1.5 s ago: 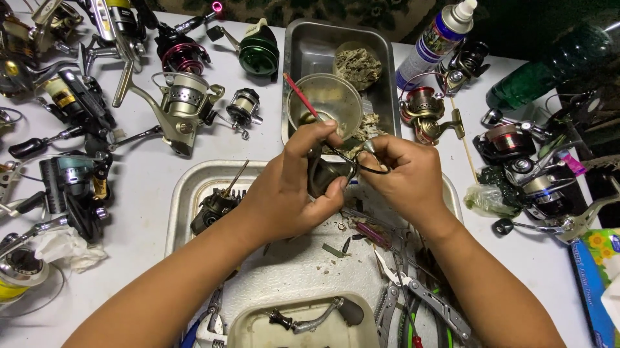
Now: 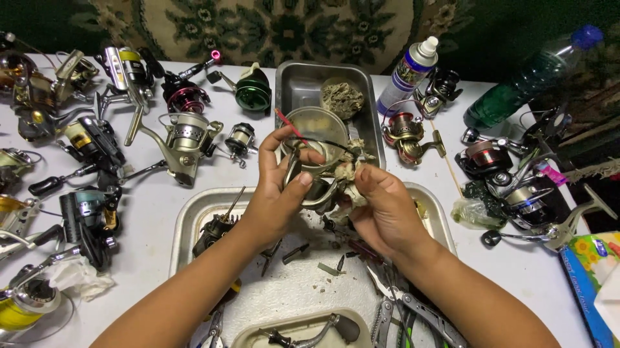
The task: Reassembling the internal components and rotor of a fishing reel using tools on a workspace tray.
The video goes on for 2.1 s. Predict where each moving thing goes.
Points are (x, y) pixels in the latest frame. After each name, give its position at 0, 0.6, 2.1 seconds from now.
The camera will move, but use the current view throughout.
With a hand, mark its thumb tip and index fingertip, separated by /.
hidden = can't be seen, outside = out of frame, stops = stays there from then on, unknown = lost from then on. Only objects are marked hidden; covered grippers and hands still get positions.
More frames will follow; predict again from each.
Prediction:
dirty crumpled wiping cloth: (351, 179) (351, 199) (359, 185)
left hand: (306, 177)/(288, 131) (311, 180)/(298, 135) (320, 190)/(289, 134)

